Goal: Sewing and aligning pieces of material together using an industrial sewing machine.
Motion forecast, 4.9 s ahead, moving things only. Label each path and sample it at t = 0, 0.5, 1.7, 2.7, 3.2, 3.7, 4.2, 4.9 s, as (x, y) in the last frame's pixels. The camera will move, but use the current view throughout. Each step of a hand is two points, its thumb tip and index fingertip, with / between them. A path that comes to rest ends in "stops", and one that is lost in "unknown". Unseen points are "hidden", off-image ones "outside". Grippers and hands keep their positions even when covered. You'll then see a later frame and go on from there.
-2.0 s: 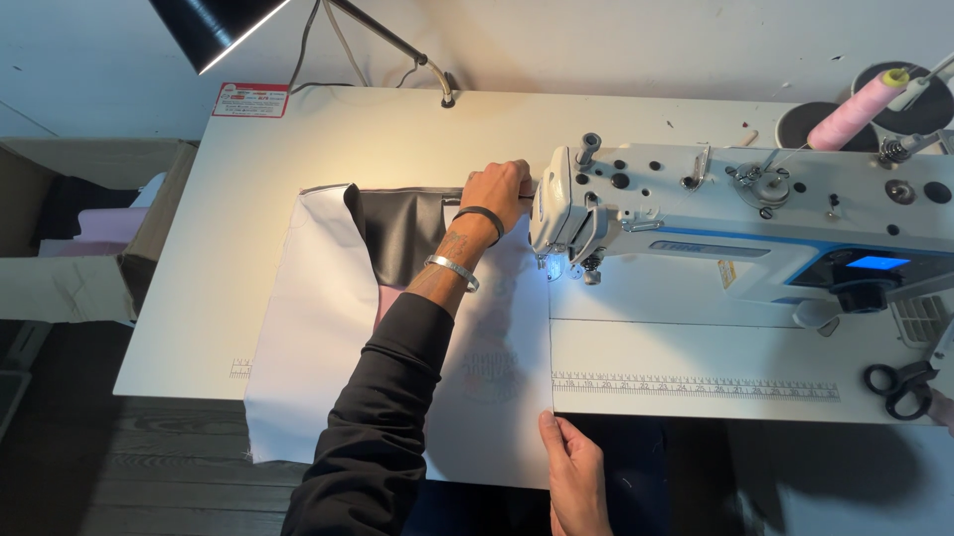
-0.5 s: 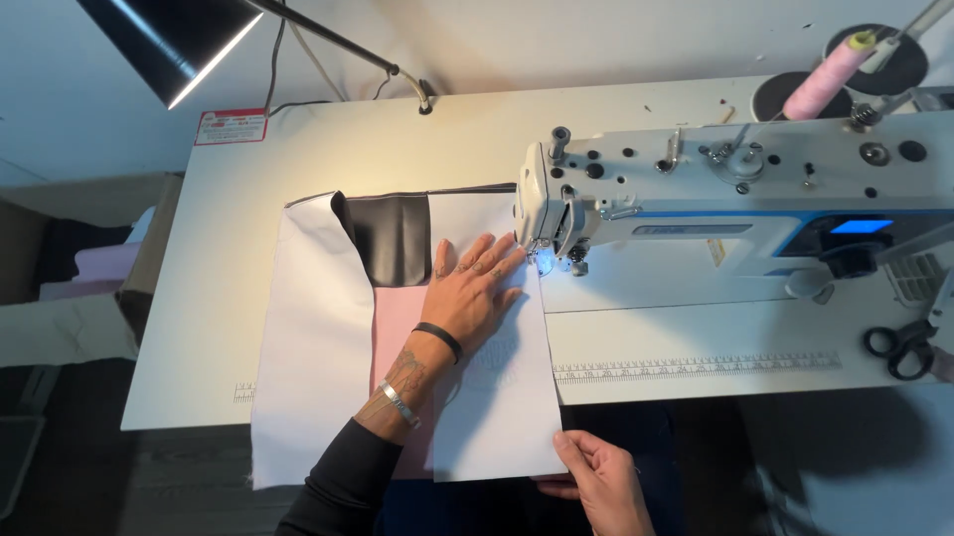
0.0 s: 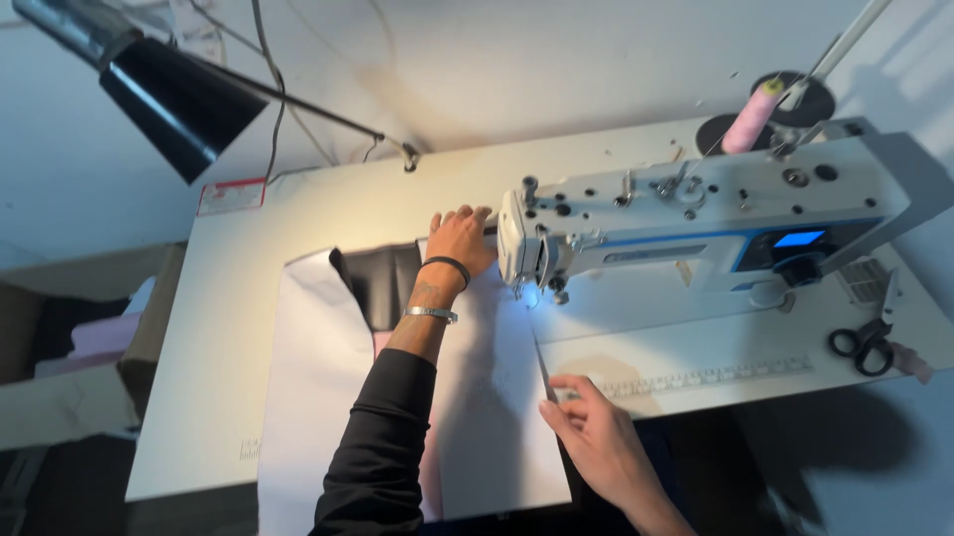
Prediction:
white, pink and black fabric panel: (410, 384) (412, 359) (398, 333) (398, 317) (403, 310) (396, 319) (405, 329) (399, 322)
left hand: (495, 241)/(490, 207) (497, 250)/(485, 232) (496, 227)/(493, 199) (497, 212)/(490, 183) (464, 276)/(463, 258) (488, 410)/(489, 396) (491, 410)/(485, 403) (503, 430)/(515, 407)
right hand: (548, 402)/(556, 387) (526, 339)/(525, 319) (518, 348)/(521, 323) (521, 361)/(518, 342) (535, 372)/(528, 353) (550, 370)/(536, 373) (546, 364)/(526, 379) (543, 384)/(541, 391)

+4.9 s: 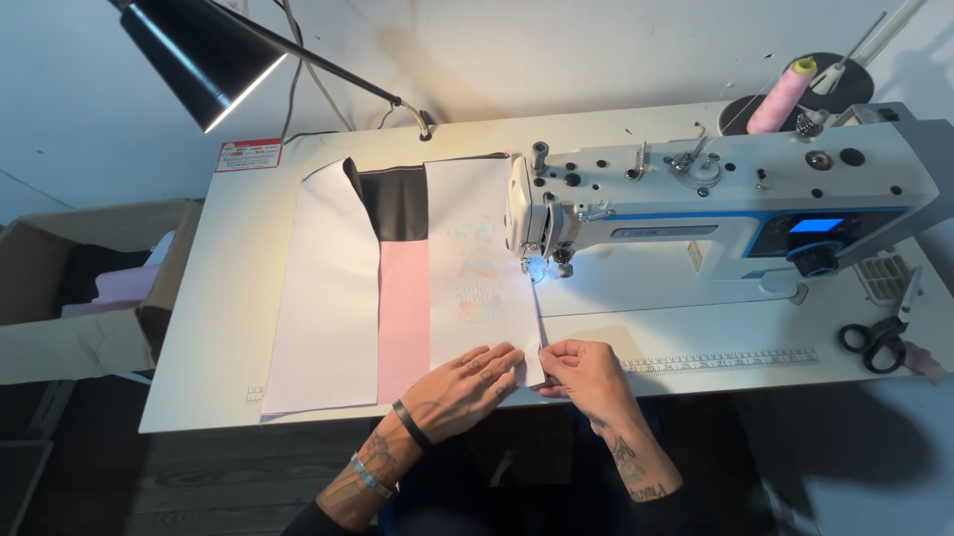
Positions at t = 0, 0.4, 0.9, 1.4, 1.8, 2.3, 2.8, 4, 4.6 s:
white, pink and black fabric panel: (405, 280) (404, 277) (404, 282) (403, 280) (403, 283) (404, 272) (404, 269) (404, 244) (403, 234)
left hand: (498, 391)/(512, 370) (496, 393)/(512, 371) (507, 376)/(514, 363) (514, 350)/(528, 327) (495, 260)/(504, 245) (501, 249)/(513, 232) (498, 240)/(513, 218) (497, 198)/(511, 178) (495, 185)/(507, 166)
right hand: (542, 353)/(539, 360) (537, 356)/(535, 363) (539, 363)/(539, 353) (536, 369)/(535, 353) (534, 366)/(533, 352) (535, 359)/(535, 346) (531, 354)/(533, 339) (530, 321)/(531, 308) (529, 306)/(531, 295)

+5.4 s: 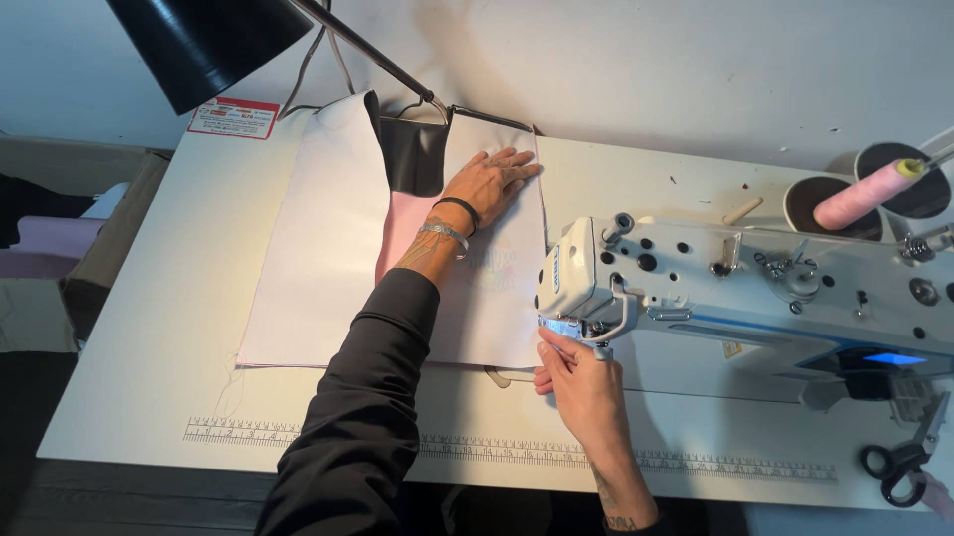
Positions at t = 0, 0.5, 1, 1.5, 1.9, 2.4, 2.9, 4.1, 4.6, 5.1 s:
white, pink and black fabric panel: (405, 235) (410, 248) (400, 246) (395, 240) (396, 236) (397, 235) (400, 232) (405, 212) stops
left hand: (518, 182)/(537, 167) (426, 327)/(416, 276) (415, 353)/(409, 296) (409, 339)/(420, 307) (411, 331)/(421, 296) (416, 325)/(418, 283) (418, 309)/(424, 270) (423, 283)/(426, 238) (422, 276)/(427, 234) (419, 284)/(427, 237)
right hand: (542, 346)/(541, 331) (546, 349)/(545, 360) (543, 368)/(559, 359) (528, 390)/(528, 362) (532, 382)/(532, 353) (534, 376)/(535, 349) (533, 375)/(534, 348) (575, 383)/(584, 357) (742, 406)/(753, 398) (734, 400)/(748, 394)

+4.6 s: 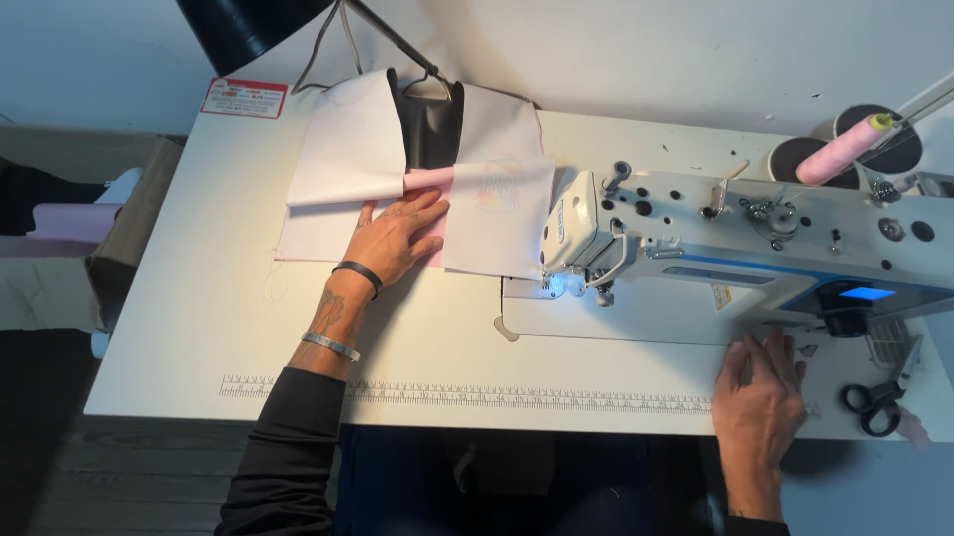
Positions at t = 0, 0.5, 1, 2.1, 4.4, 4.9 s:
white, pink and black fabric panel: (425, 179) (425, 178) (422, 180) (404, 220) (358, 343) (345, 363)
left hand: (441, 242)/(444, 204) (439, 250)/(445, 207) (437, 254)/(443, 213) (446, 299)/(431, 252) (525, 298)/(527, 274) (523, 308)/(515, 300)
right hand: (736, 348)/(746, 342) (729, 344)/(741, 341) (723, 349)/(737, 339) (705, 362)/(728, 342) unknown

